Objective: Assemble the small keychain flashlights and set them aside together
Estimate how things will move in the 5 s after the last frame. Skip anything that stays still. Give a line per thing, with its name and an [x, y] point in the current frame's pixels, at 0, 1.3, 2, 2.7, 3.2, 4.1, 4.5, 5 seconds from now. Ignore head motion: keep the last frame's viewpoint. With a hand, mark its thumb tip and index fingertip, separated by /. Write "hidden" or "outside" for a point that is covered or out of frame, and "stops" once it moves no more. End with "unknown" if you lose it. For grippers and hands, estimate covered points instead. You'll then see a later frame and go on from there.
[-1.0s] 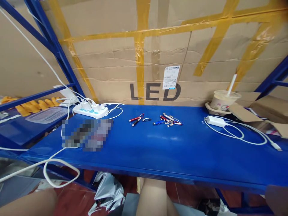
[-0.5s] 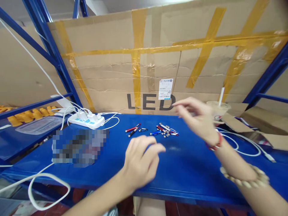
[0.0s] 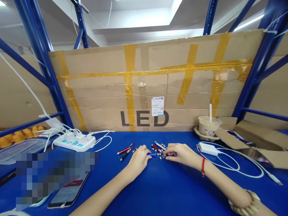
blue keychain flashlight: [152, 155] [157, 158] [157, 155] [158, 154] [157, 153] hidden hidden [156, 153]
left hand: [151, 155]/[152, 154] [158, 161]/[159, 160] [156, 158]/[157, 157] [155, 157]/[156, 154] [155, 158]/[154, 154] [157, 159]/[153, 160] [157, 160]/[153, 161] [154, 157]/[157, 153]
right hand: [166, 157]/[163, 155] [162, 161]/[162, 160] [161, 157]/[158, 155] [158, 160]/[156, 156] [162, 158]/[158, 154] [160, 159]/[157, 159] [160, 160]/[160, 162] [160, 155]/[158, 154]

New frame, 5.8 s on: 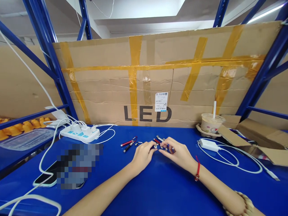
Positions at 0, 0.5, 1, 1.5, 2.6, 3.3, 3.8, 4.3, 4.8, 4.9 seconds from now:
blue keychain flashlight: [154, 147] [156, 148] [158, 149] [158, 149] hidden hidden hidden [157, 146] [161, 152] [161, 153]
small silver end cap: hidden hidden hidden hidden hidden hidden [163, 153] [162, 146] [163, 151] [163, 153]
left hand: [155, 148]/[156, 147] [158, 151]/[158, 149] [160, 153]/[158, 152] [159, 152]/[158, 150] [155, 146]/[155, 144] [155, 147]/[155, 143] [156, 148]/[158, 145] [156, 147]/[160, 145] [160, 153]/[164, 150] [160, 154]/[165, 151]
right hand: [161, 150]/[160, 147] [164, 151]/[160, 148] [163, 151]/[162, 151] [162, 151]/[161, 151] [160, 155]/[155, 142] [165, 150]/[165, 152] [164, 151]/[164, 152] [163, 147]/[163, 148] [162, 151]/[164, 152] [162, 153]/[165, 154]

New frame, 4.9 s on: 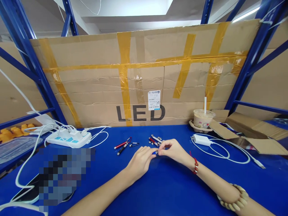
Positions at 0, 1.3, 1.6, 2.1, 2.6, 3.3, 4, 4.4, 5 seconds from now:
blue keychain flashlight: [155, 153] [157, 157] [157, 155] [158, 154] [159, 156] [157, 154] [156, 149] [159, 154] [160, 158]
small silver end cap: [158, 152] [159, 157] [159, 155] [159, 154] [159, 154] [159, 154] [158, 149] [161, 155] [162, 159]
left hand: [155, 154]/[159, 150] [156, 157]/[158, 158] [157, 157]/[157, 158] [157, 156]/[159, 154] [159, 158]/[161, 154] [157, 157]/[159, 153] [154, 151]/[157, 147] [158, 155]/[161, 154] [159, 159]/[160, 160]
right hand: [156, 153]/[159, 153] [161, 156]/[162, 159] [158, 155]/[162, 158] [158, 155]/[162, 157] [160, 156]/[165, 158] [159, 154]/[163, 157] [161, 154]/[158, 148] [164, 155]/[160, 156] [162, 160]/[167, 163]

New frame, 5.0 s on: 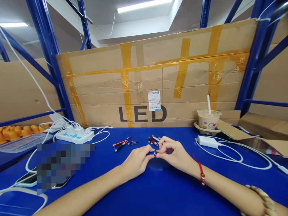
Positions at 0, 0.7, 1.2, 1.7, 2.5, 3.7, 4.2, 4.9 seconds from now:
blue keychain flashlight: [154, 153] [154, 153] [152, 150] [152, 150] [153, 150] [154, 153] [152, 148] [153, 153]
left hand: [153, 154]/[155, 155] [153, 156]/[160, 149] [152, 152]/[157, 149] [153, 153]/[157, 149] [152, 151]/[155, 149] [153, 155]/[157, 152] [151, 150]/[155, 148] [152, 154]/[155, 155]
right hand: [155, 154]/[161, 158] [154, 155]/[160, 156] [154, 152]/[156, 154] [154, 151]/[159, 154] [154, 150]/[158, 151] [154, 152]/[160, 153] [156, 149]/[154, 146] [154, 153]/[159, 156]

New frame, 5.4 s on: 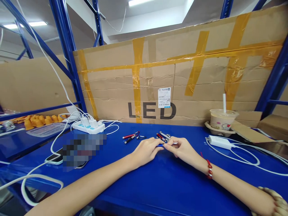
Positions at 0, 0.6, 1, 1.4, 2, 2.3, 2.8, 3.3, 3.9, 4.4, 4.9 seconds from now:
right hand: [163, 145]/[168, 150] [164, 141]/[168, 147] [164, 142]/[167, 148] [164, 140]/[167, 147] [164, 140]/[165, 145] [164, 142]/[162, 140] [165, 145]/[165, 146] [164, 148]/[167, 150] [165, 143]/[167, 147] [166, 141]/[168, 146] [166, 140]/[169, 147]

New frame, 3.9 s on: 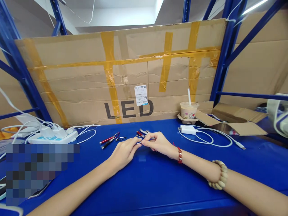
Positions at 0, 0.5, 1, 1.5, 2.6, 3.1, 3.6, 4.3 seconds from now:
right hand: [140, 141]/[143, 145] [140, 139]/[144, 143] [140, 138]/[145, 144] [139, 139]/[143, 144] [139, 140]/[141, 141] [139, 139]/[141, 142] [139, 138]/[140, 141] [139, 138]/[139, 140]

